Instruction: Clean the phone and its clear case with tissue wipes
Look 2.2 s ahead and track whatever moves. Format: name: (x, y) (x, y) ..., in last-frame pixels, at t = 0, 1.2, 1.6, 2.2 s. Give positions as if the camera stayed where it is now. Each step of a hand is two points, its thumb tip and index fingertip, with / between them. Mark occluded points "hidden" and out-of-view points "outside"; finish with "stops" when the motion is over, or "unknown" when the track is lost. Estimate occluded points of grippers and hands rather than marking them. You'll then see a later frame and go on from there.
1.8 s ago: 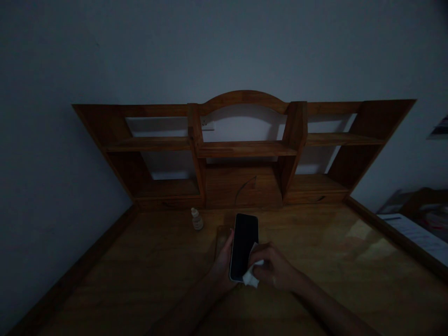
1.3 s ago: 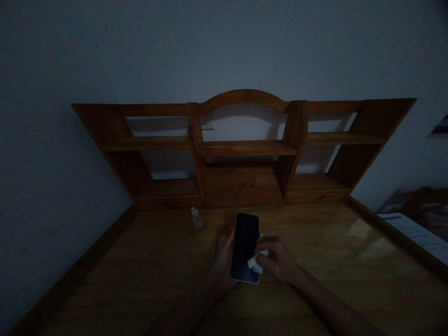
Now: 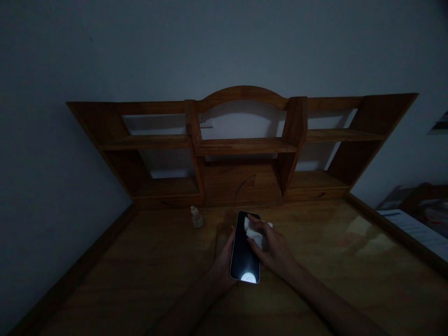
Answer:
white tissue wipe: (257, 233) (249, 240) (244, 254) (245, 256)
left hand: (239, 227)/(255, 234) (239, 229)/(253, 234) (237, 228)/(244, 243) (237, 227)/(244, 245)
right hand: (252, 240)/(253, 231) (255, 254)/(237, 242) (248, 266)/(230, 259) (249, 264)/(239, 270)

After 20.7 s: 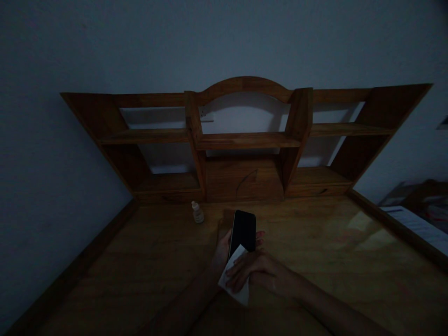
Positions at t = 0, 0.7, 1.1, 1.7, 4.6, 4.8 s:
white tissue wipe: (236, 275) (248, 274) (253, 272) (261, 241) (236, 274) (242, 278)
right hand: (250, 278)/(233, 294) (250, 272)/(245, 290) (250, 268)/(258, 284) (269, 241)/(261, 248) (249, 275)/(236, 288) (249, 272)/(241, 294)

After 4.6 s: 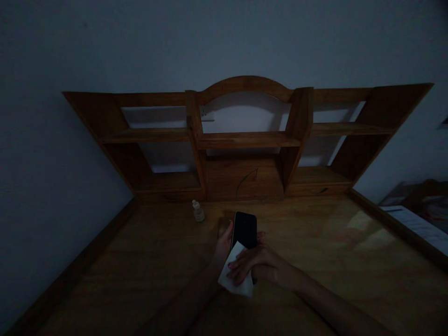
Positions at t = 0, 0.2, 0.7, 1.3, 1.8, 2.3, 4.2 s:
white tissue wipe: (237, 272) (242, 276) (256, 260) (264, 238) (255, 226) (245, 248) (255, 224)
left hand: (236, 221)/(259, 232) (237, 221)/(260, 234) (239, 222)/(244, 241) (240, 224)/(255, 233) (239, 223)/(255, 228) unknown
right hand: (249, 273)/(236, 286) (249, 270)/(242, 291) (258, 252)/(257, 270) (271, 231)/(264, 243) (266, 236)/(251, 229) (257, 254)/(242, 256) (265, 229)/(252, 225)

